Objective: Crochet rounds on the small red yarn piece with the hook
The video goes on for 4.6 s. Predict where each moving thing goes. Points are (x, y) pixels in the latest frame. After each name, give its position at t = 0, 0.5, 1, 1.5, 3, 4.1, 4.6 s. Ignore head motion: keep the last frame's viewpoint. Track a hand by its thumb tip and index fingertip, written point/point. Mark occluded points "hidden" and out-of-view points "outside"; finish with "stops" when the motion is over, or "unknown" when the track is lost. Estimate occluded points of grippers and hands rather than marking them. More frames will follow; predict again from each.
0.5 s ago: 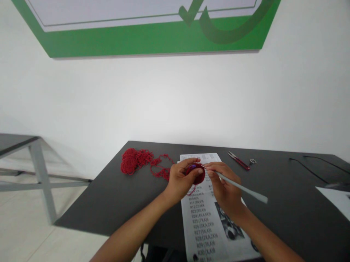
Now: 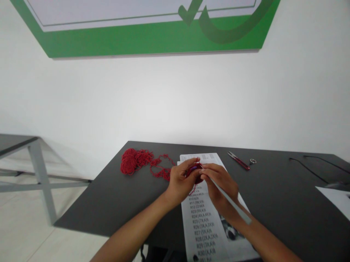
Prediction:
crochet hook with grey handle: (227, 197) (215, 197) (211, 199) (226, 182) (224, 194) (225, 167) (227, 180)
left hand: (202, 169)/(201, 161) (198, 168)/(200, 159) (197, 163)/(198, 159) (199, 171)/(198, 152) (197, 164)/(197, 155) (194, 164)/(194, 154) (199, 169)/(200, 158)
right hand: (205, 176)/(200, 175) (203, 178)/(198, 172) (201, 178)/(194, 174) (206, 169)/(202, 169) (204, 175)/(199, 171) (215, 163)/(209, 167) (206, 169)/(200, 168)

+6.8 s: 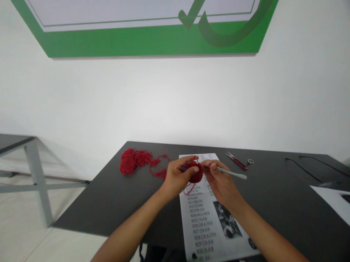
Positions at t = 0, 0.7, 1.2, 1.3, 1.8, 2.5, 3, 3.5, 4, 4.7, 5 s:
crochet hook with grey handle: (222, 170) (232, 177) (230, 183) (228, 183) (221, 193) (220, 189) (224, 183) (225, 174) (227, 180) (225, 185) (225, 181)
left hand: (200, 167)/(198, 158) (200, 168)/(198, 159) (198, 168)/(198, 158) (197, 167)/(198, 158) (199, 168)/(199, 159) (191, 163)/(193, 155) (191, 162)/(192, 157) (201, 170)/(198, 160) (201, 170)/(198, 157) (199, 170)/(198, 159) (196, 167)/(195, 157)
right hand: (212, 163)/(207, 165) (208, 169)/(206, 169) (206, 171)/(203, 169) (206, 171)/(202, 170) (203, 174)/(198, 171) (201, 176)/(197, 173) (206, 169)/(200, 165) (207, 168)/(201, 168) (206, 169)/(199, 169) (203, 177)/(203, 178) (206, 176)/(204, 177)

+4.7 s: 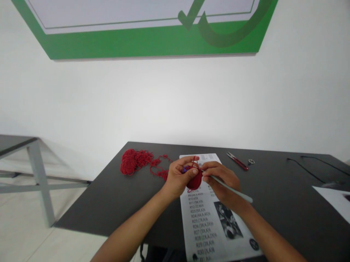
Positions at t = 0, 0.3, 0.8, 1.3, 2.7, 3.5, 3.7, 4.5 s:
small red crochet piece: (194, 178) (191, 175) (189, 175) (197, 175) (197, 175) (192, 169) (195, 171) (199, 175)
crochet hook with grey handle: (225, 186) (225, 182) (225, 179) (225, 168) (216, 200) (224, 170) (218, 167) (227, 183)
left hand: (199, 170)/(198, 159) (196, 168)/(195, 157) (191, 166)/(194, 161) (202, 172)/(199, 160) (204, 168)/(201, 160) (191, 162)/(192, 156) (197, 166)/(196, 158) (200, 170)/(199, 159)
right hand: (203, 178)/(203, 179) (206, 177)/(204, 177) (212, 173)/(209, 176) (210, 164)/(207, 165) (200, 177)/(196, 171) (215, 162)/(209, 167) (214, 161)/(209, 164) (205, 171)/(200, 170)

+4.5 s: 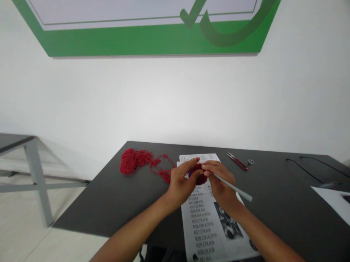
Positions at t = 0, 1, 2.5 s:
crochet hook with grey handle: (228, 183) (226, 179) (232, 170)
right hand: (206, 171)/(200, 170) (208, 172)/(204, 171) (214, 163)/(210, 165)

